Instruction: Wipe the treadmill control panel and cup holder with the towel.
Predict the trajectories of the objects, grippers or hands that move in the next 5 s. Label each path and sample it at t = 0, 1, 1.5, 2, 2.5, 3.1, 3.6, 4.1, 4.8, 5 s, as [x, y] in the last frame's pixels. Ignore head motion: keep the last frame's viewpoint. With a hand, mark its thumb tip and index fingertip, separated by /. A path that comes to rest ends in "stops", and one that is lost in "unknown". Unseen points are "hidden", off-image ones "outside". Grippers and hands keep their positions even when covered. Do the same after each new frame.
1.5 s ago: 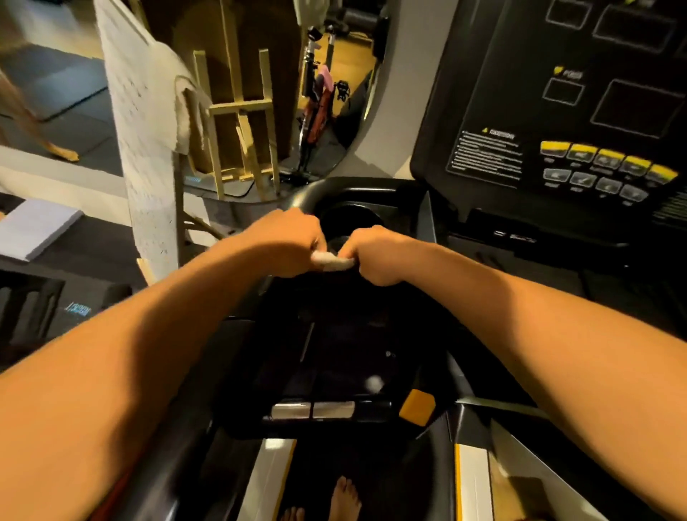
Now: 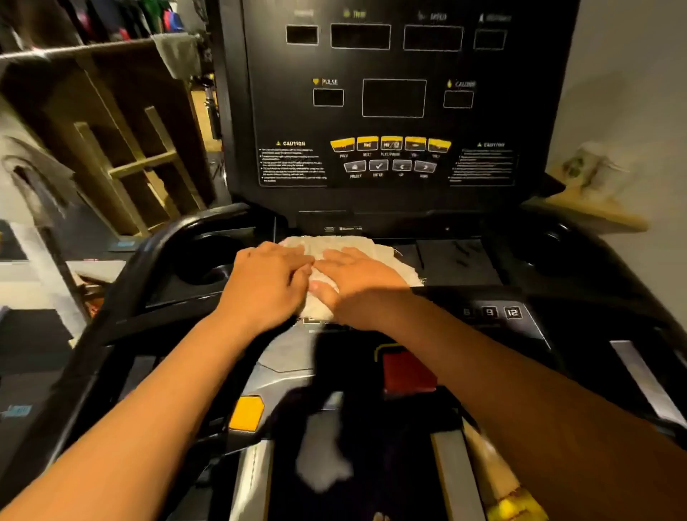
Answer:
white towel: [354, 263] [361, 252] [449, 268] [453, 269] [457, 256] [466, 264] [507, 237] [508, 245] [500, 244] [502, 259]
left hand: [308, 268]/[315, 271] [300, 236]/[309, 241] [399, 255]/[387, 269] [443, 275]/[424, 289] [452, 276]/[433, 277] [453, 275]/[434, 272] [464, 272]/[448, 269] [499, 263]/[489, 262] [529, 263]/[499, 249] [530, 263]/[498, 248]
right hand: [314, 281]/[310, 258] [300, 273]/[301, 267] [453, 266]/[460, 267] [457, 275]/[470, 275] [468, 259]/[473, 253] [479, 262]/[483, 257] [514, 235]/[512, 234] [514, 250]/[513, 244] [511, 245]/[511, 240] [499, 222]/[504, 220]

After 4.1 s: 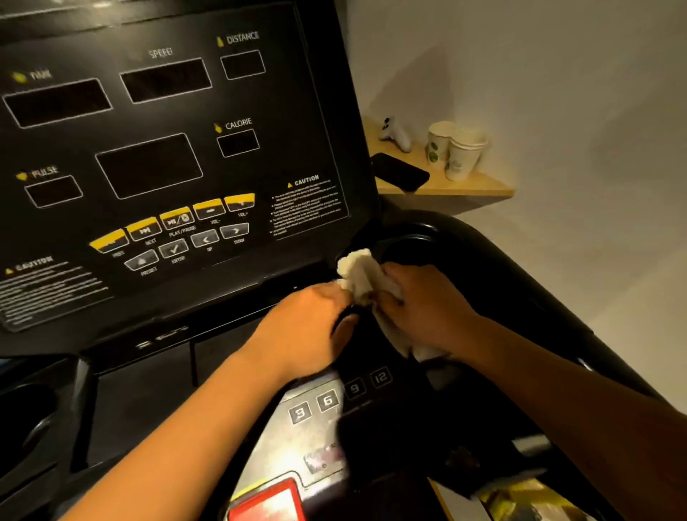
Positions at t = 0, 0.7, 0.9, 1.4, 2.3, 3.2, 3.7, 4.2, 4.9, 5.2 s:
white towel: [367, 281] [368, 274] [378, 286] [374, 277] [442, 211] [493, 274] [457, 235] [556, 328] [484, 310] [511, 276]
left hand: [355, 315]/[349, 313] [382, 310]/[360, 289] [383, 309]/[359, 287] [368, 287]/[365, 276] [409, 293]/[402, 270] [418, 292]/[411, 277] [412, 288]/[407, 287] [415, 280]/[409, 277] [416, 260]/[416, 265] [424, 269]/[422, 282]
right hand: [373, 287]/[374, 278] [377, 274]/[380, 263] [360, 249]/[369, 242] [380, 278]/[374, 258] [459, 219]/[456, 210] [502, 283]/[484, 252] [461, 245]/[459, 217] [558, 336]/[551, 286] [497, 314]/[492, 299] [513, 273]/[513, 257]

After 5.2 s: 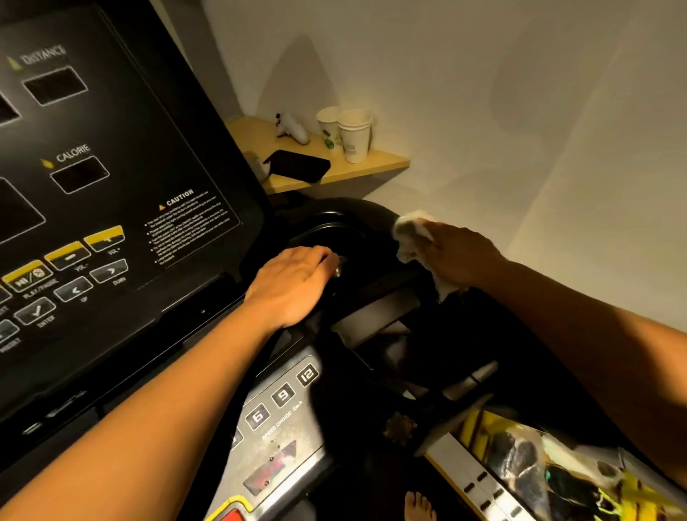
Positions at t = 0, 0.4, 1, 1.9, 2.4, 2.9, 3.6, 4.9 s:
white towel: [416, 241] [384, 224] [639, 390] [637, 399] outside [490, 294] outside outside
left hand: [331, 256]/[335, 269] [331, 257]/[330, 249] [427, 301]/[423, 261] [483, 352]/[465, 295] [529, 421]/[510, 349] [534, 420]/[512, 339] [600, 459]/[633, 383] outside
right hand: [416, 238]/[415, 223] [389, 240]/[390, 216] [638, 408]/[634, 358] [644, 452]/[669, 377] outside [496, 321]/[503, 272] outside outside

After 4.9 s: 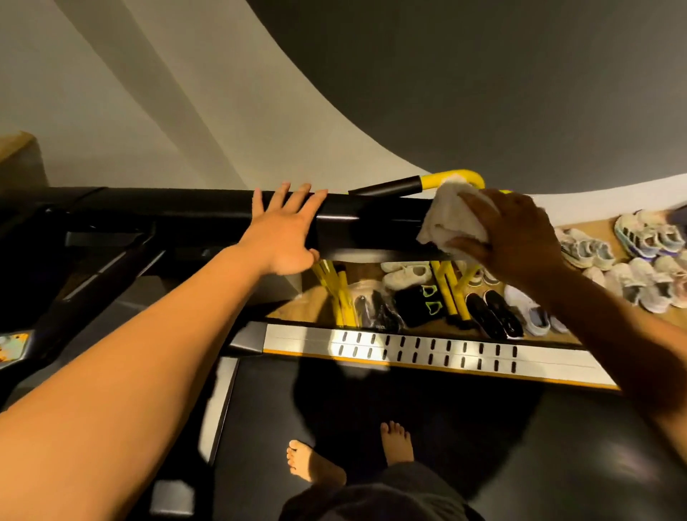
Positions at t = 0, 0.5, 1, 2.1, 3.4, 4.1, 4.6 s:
white towel: [452, 219] [461, 229] [241, 249] [373, 277] [368, 211] [320, 210] [416, 170]
left hand: [317, 251]/[324, 184] [280, 249]/[281, 192] [150, 319]/[104, 265] [211, 285]/[184, 226] [246, 203]/[238, 196] [269, 160]/[254, 150] [272, 163]/[256, 158]
right hand: [453, 237]/[469, 190] [403, 244]/[450, 246] [245, 261]/[249, 255] [396, 283]/[389, 272] [384, 215]/[373, 191] [312, 198]/[302, 204] [413, 162]/[386, 175]

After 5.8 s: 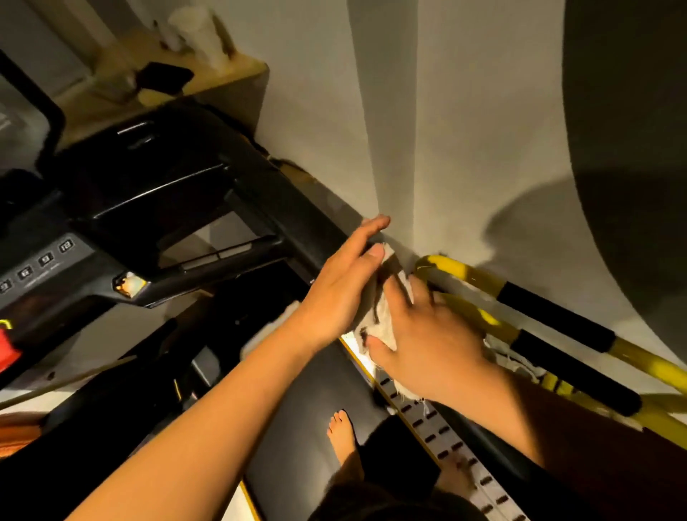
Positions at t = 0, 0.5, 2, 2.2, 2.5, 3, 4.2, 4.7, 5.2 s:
white towel: [378, 312] [281, 217] [278, 208] [242, 165] [217, 122] [316, 195] [185, 107] [238, 142] [307, 186]
left hand: [381, 246]/[393, 222] [247, 234]/[243, 201] [234, 192]/[231, 127] [235, 190]/[210, 108] [234, 191]/[214, 109] [234, 188]/[232, 131] [233, 189]/[215, 113] [231, 185]/[226, 127] [236, 190]/[223, 125]
right hand: [364, 334]/[385, 265] [271, 243]/[284, 190] [277, 206]/[298, 186] [232, 155]/[266, 143] [222, 131]/[237, 122] [302, 187]/[306, 197] [173, 102]/[188, 113] unknown

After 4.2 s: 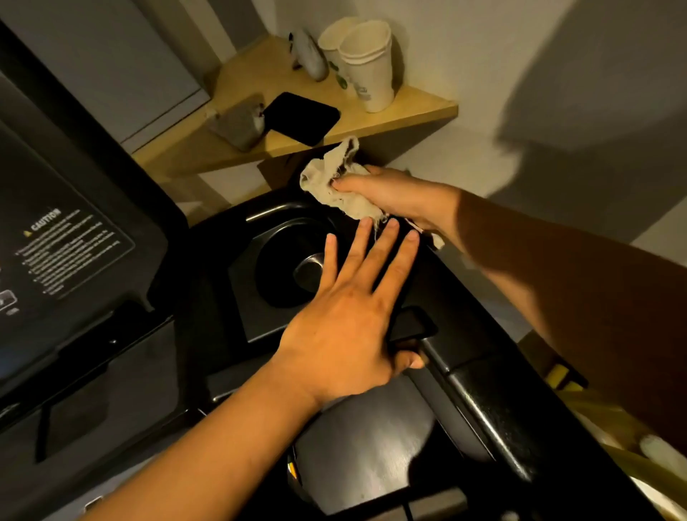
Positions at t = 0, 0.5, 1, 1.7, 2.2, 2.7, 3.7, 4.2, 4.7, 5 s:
white towel: [338, 183] [428, 261] [579, 393] [385, 310] outside outside [296, 356] [452, 409] [462, 448] [415, 388]
left hand: [424, 359]/[413, 230] [430, 366]/[420, 245] [430, 363]/[416, 242] [313, 417]/[290, 332] [251, 400]/[247, 346] [240, 402]/[247, 349] [224, 403]/[224, 383] [243, 395]/[249, 345] [295, 379]/[289, 334] [293, 375]/[287, 329]

